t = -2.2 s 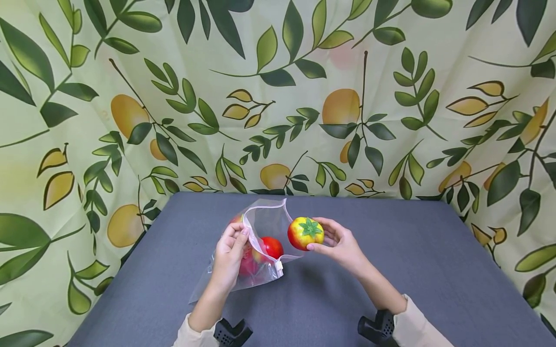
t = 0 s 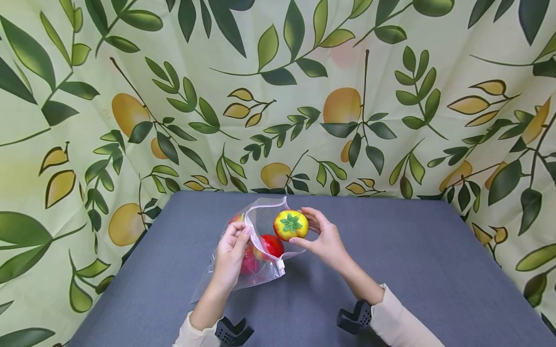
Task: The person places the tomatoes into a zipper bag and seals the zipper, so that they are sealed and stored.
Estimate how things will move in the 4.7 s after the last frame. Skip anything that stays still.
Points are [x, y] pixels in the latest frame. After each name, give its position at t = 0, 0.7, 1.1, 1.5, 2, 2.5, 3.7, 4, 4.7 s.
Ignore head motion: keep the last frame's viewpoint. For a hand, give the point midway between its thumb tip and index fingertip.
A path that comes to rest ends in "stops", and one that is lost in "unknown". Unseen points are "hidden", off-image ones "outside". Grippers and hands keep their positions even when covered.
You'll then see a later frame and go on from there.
red and yellow tomato: [291, 226] [283, 224] [279, 225] [261, 230] [261, 230] [261, 230] [261, 230] [261, 230] hidden
left hand: [253, 231] [254, 232] [255, 233] [254, 232] [254, 232] [253, 232] [254, 233] [255, 233] [265, 233]
right hand: [298, 227] [288, 227] [284, 227] [290, 229] [302, 236] [313, 239] [306, 253] [305, 254] [306, 248]

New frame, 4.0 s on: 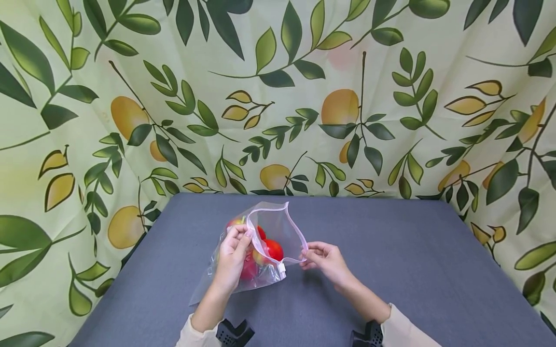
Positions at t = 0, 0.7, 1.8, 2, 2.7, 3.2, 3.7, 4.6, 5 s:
red and yellow tomato: [259, 233] hidden [260, 228] [261, 229] [266, 229] [272, 226] [276, 223] stops
clear zipper bag with pink seal: [256, 249] [258, 248] [259, 244] [261, 244] [266, 243] [272, 243] [275, 241] [281, 243] [281, 244]
left hand: [254, 234] [265, 234] [289, 234] [294, 236] [304, 241] [312, 244] [315, 246] [322, 251] [323, 262]
right hand: [305, 255] [306, 249] [314, 239] [316, 239] [319, 239] [324, 239] [329, 240] [331, 252] [333, 265]

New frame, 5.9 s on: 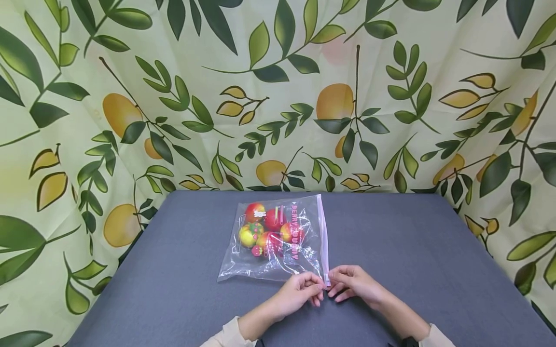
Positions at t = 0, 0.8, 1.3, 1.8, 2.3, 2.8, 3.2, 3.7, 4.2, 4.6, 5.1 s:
left hand: [329, 292] [335, 302] [338, 291] stops

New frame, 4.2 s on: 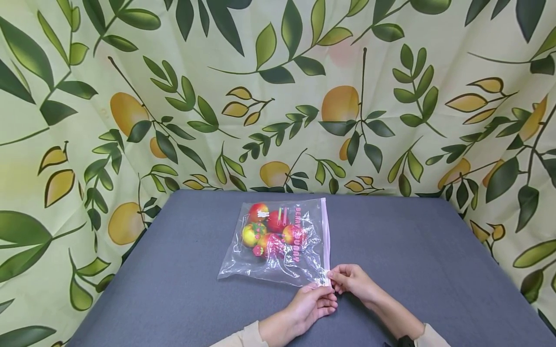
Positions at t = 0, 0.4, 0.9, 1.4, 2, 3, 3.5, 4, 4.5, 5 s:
right hand: [331, 282] [331, 280] [330, 276] [329, 273] [330, 270] [329, 266] [329, 262] [328, 259] [328, 256] [327, 253]

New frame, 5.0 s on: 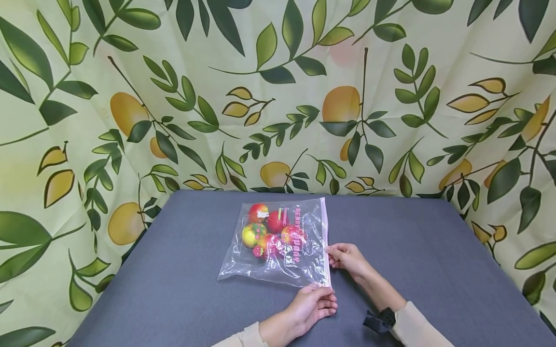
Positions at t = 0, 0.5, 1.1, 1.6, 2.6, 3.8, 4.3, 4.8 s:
right hand: [328, 253] [327, 251] [328, 248] [327, 246] [326, 242] [326, 239] stops

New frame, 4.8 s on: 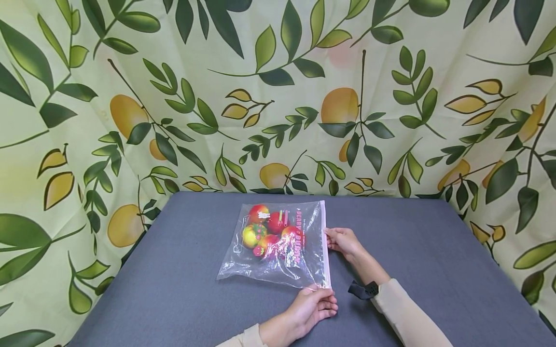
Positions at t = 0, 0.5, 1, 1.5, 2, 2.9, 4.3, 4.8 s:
right hand: [326, 235] [326, 232] [325, 232] [326, 230] [325, 229] [328, 226] [329, 223] [330, 222]

